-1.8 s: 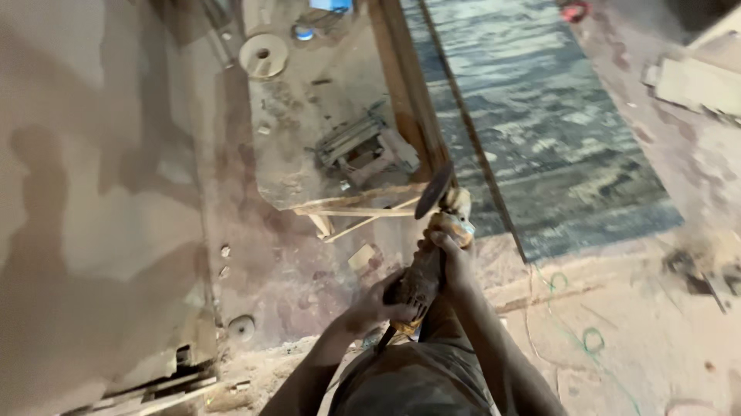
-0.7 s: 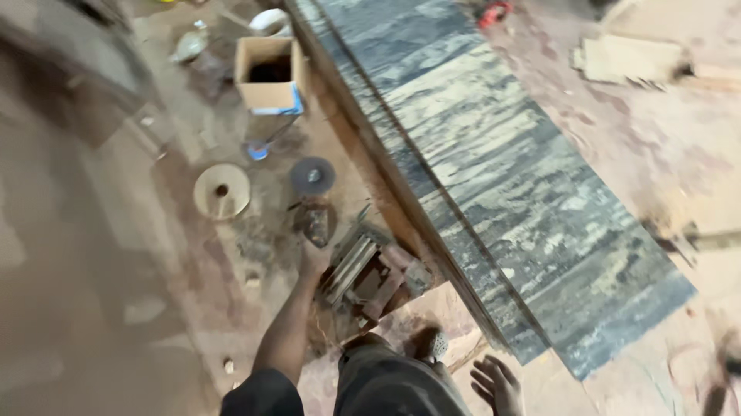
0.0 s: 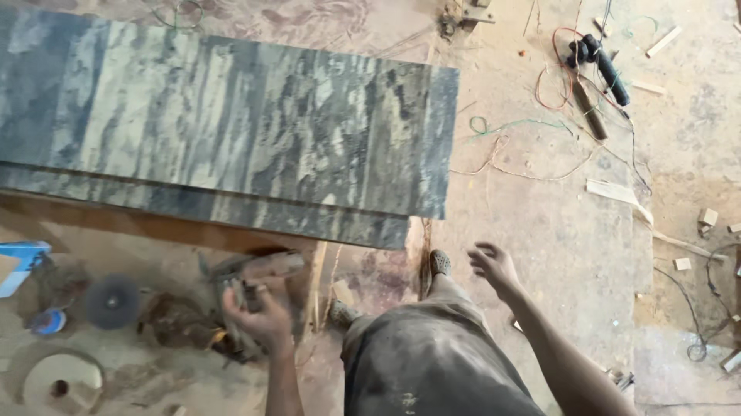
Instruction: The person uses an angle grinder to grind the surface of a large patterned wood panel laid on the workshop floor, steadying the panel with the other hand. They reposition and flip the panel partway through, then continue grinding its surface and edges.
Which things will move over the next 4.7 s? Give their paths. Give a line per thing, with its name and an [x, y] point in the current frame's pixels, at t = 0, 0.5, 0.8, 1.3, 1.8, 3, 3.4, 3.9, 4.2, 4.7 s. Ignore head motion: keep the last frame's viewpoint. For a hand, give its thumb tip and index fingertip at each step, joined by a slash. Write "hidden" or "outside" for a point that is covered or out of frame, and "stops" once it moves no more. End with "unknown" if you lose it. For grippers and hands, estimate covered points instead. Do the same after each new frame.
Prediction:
large patterned wood panel: [220, 121] [286, 133] [283, 129] [271, 115] [204, 89] [26, 91] [77, 136] [137, 135] [97, 106] [0, 87]
left hand: [260, 284]/[225, 288] [433, 211]/[421, 189] [434, 181]/[427, 135] [446, 127]/[436, 116] [394, 104]/[366, 98] [114, 65]/[105, 75] outside outside outside/[17, 152] [37, 144]/[80, 169]
right hand: [471, 249]/[473, 242] [495, 172]/[489, 167] [533, 141]/[524, 146] [512, 60]/[515, 69] outside outside/[3, 18] outside outside outside outside

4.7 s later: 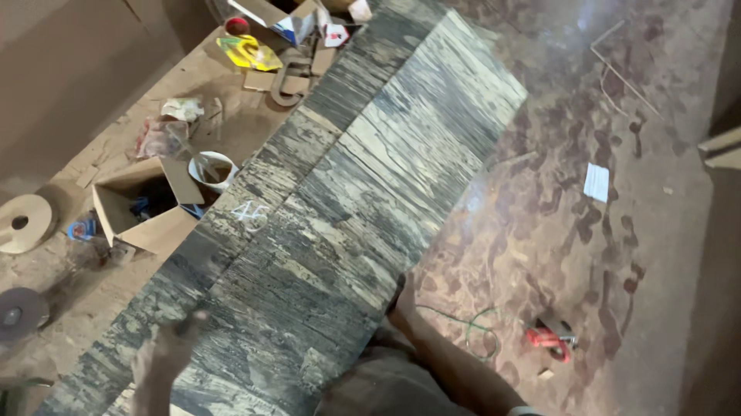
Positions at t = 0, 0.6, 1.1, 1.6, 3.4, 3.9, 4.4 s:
large patterned wood panel: [307, 277] [350, 271] [368, 207] [348, 196] [243, 341] [225, 364] outside
left hand: [204, 312]/[184, 326] [246, 354]/[239, 370] [278, 317]/[247, 351] [290, 326]/[285, 310] [285, 377]/[312, 382] [302, 346]/[299, 400] outside
right hand: [409, 263]/[388, 269] [424, 269]/[404, 284] [470, 134]/[434, 138] [439, 100]/[425, 98] unknown

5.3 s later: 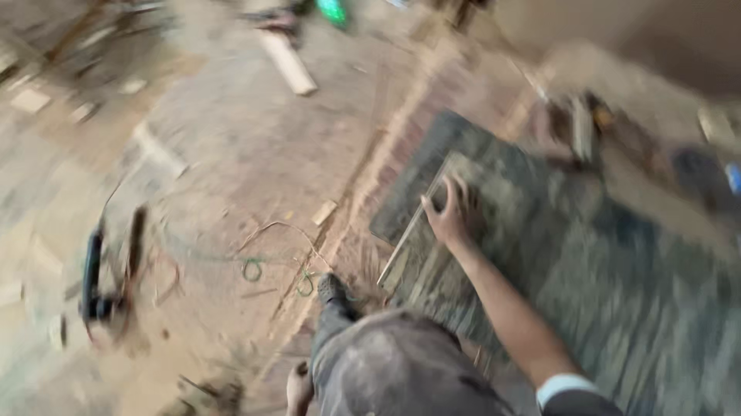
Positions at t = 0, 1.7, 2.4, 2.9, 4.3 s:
angle grinder: [666, 156] [665, 152] hidden hidden outside
large patterned wood panel: [567, 300] [610, 367] [671, 375] [652, 381] [713, 350]
left hand: [321, 351]/[307, 351] [650, 158]/[689, 152] [522, 142]/[523, 128] [392, 219]/[395, 204] outside
right hand: [423, 198]/[444, 174] [466, 238]/[482, 256] [470, 318]/[476, 371] [478, 327]/[506, 354] outside

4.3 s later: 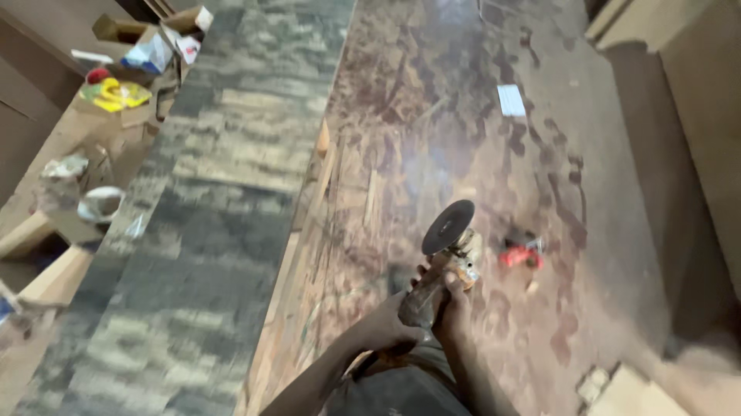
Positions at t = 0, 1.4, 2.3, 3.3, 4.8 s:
angle grinder: [440, 275] [384, 40] [375, 66] [366, 94] [370, 64]
left hand: [425, 333]/[420, 303] [394, 68]/[367, 62] [390, 81]/[363, 78] [384, 115]/[355, 108] [294, 82]/[285, 79]
right hand: [446, 278]/[438, 258] [378, 24]/[376, 23] [367, 55]/[374, 51] [359, 83]/[369, 73] [364, 51]/[366, 49]

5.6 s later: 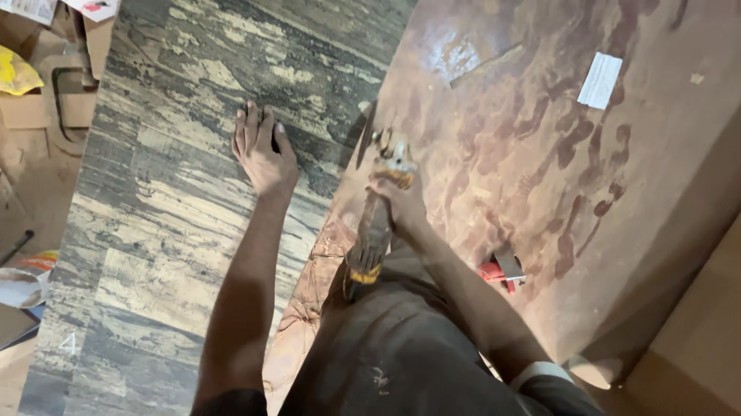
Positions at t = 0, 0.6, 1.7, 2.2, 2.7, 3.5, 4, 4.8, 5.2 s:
angle grinder: [380, 208] [414, 110] [370, 233] [365, 220] [360, 262] [350, 273] [380, 182] [323, 341] [353, 251]
left hand: [278, 123]/[269, 103] [263, 179]/[254, 160] [250, 235]/[249, 218] [248, 241]/[247, 227] [248, 241]/[246, 227] [244, 244]/[243, 230] [239, 246]/[233, 232] [240, 246]/[241, 230] [224, 300]/[223, 287]
right hand: [379, 184]/[385, 166] [416, 81]/[415, 70] [367, 203]/[368, 190] [365, 196]/[372, 178] [355, 243]/[370, 220] [343, 257]/[363, 227] [379, 157]/[382, 147] [319, 326]/[336, 296] [353, 227]/[353, 219]

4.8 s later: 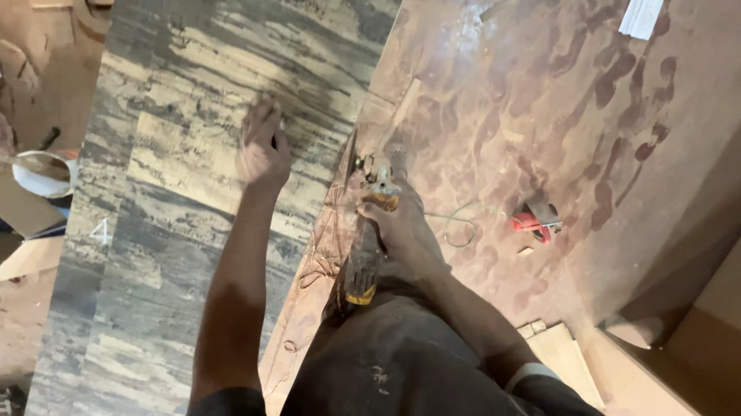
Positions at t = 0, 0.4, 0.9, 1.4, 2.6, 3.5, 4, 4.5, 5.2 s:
angle grinder: [370, 225] [402, 126] [377, 189] [394, 148] [390, 164] [345, 286] [381, 168] [352, 248] [343, 295]
left hand: [279, 123]/[280, 105] [260, 191]/[259, 177] [259, 192]/[260, 180] [258, 188]/[260, 177] [248, 229]/[242, 214] [249, 222]/[242, 206] [244, 248]/[231, 230] [240, 243]/[233, 227] [224, 296]/[220, 279]
right hand: [367, 206]/[383, 179] [403, 94]/[403, 87] [374, 170]/[385, 147] [392, 121]/[390, 108] [389, 136]/[388, 126] [346, 264]/[358, 245] [382, 142]/[383, 136] [348, 225]/[358, 207] [336, 271]/[341, 257]

